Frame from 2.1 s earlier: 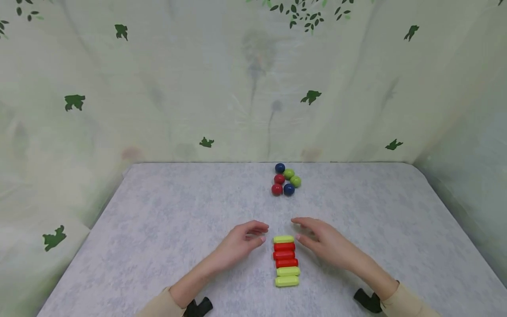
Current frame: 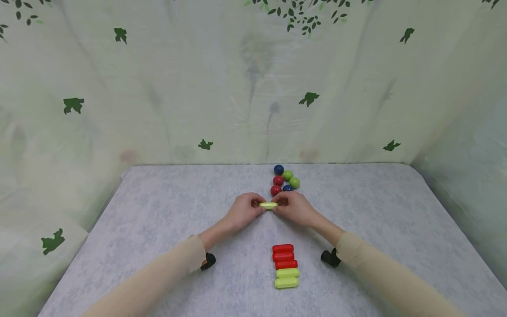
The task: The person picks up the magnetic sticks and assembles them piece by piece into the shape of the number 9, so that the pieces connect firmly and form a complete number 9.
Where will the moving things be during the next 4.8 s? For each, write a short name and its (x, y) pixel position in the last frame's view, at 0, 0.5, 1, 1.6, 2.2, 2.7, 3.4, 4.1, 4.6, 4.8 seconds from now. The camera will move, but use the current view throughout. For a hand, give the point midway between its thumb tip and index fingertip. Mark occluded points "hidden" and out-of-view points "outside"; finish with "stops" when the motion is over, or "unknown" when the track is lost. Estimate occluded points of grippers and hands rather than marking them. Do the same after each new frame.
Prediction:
dark blue magnetic ball: (288, 188) (288, 188) (288, 190) (287, 199) stops
red magnetic ball: (276, 190) (276, 190) (276, 190) (276, 190) (276, 190) (276, 190) (260, 191) (255, 201) stops
left hand: (258, 207) (257, 206) (257, 206) (259, 204) (260, 200) (271, 188) (257, 190) (248, 201) stops
right hand: (265, 208) (268, 204) (278, 192) (278, 199) stops

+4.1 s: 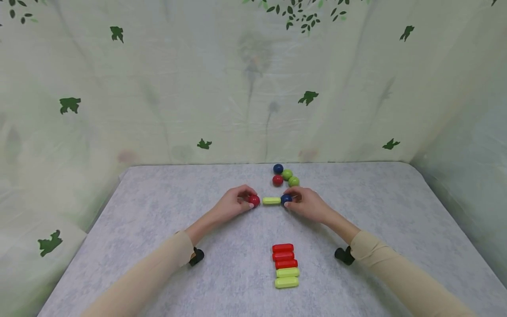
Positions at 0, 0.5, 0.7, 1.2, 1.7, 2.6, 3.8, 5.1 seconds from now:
red magnetic stick: (283, 247) (283, 247) (283, 247) (283, 247) (284, 247) (274, 228) (257, 213) (258, 215)
left hand: (248, 201) (250, 201) (250, 200) (258, 207) (277, 243) (268, 227) (248, 209) (261, 173)

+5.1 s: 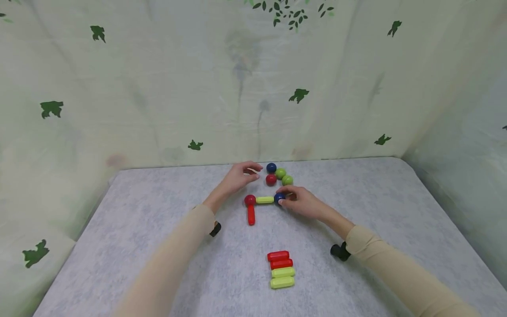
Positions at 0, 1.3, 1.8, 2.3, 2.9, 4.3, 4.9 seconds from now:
red magnetic ball: (271, 180) (259, 180) (243, 180) (240, 209) (250, 231) stops
left hand: (253, 173) (253, 177) (237, 178) (235, 208) (242, 230) stops
right hand: (270, 198) (270, 198) (270, 198) (270, 198) (270, 198) (244, 216) (246, 219)

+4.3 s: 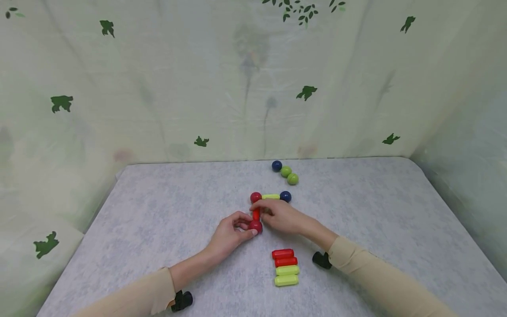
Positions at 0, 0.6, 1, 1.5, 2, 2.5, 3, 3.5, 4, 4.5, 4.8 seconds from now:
red magnetic stick: (283, 254) (283, 254) (283, 254) (283, 254) (280, 255) (280, 254) (276, 254) (276, 232) (272, 228) stops
right hand: (249, 214) (251, 216) (264, 225) (275, 244) (273, 249) (273, 251) (269, 255) (270, 235) (266, 229) (276, 238) (277, 258)

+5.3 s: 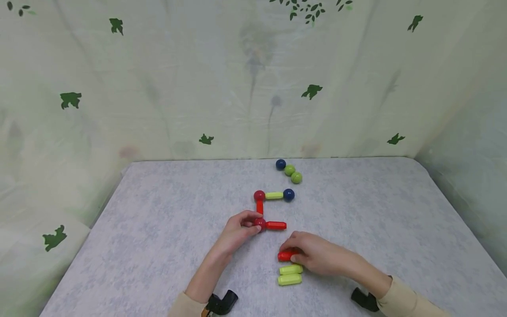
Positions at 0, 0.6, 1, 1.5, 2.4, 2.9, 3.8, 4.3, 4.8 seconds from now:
red magnetic stick: (288, 256) (297, 220) (292, 209) stops
green magnetic ball: (296, 178) (296, 178) (296, 178) (296, 178) (296, 178) (296, 178) (296, 178) (303, 182) (307, 191)
right hand: (278, 256) (289, 219) (285, 207) (285, 206) (289, 233) (288, 220) (287, 177) (290, 182) (295, 190)

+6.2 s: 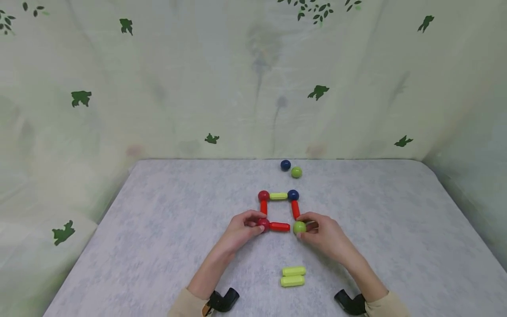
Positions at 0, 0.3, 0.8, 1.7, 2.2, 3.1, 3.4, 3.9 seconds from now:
right hand: (290, 228) (288, 228) (287, 227) (292, 208) (287, 211) (288, 210) stops

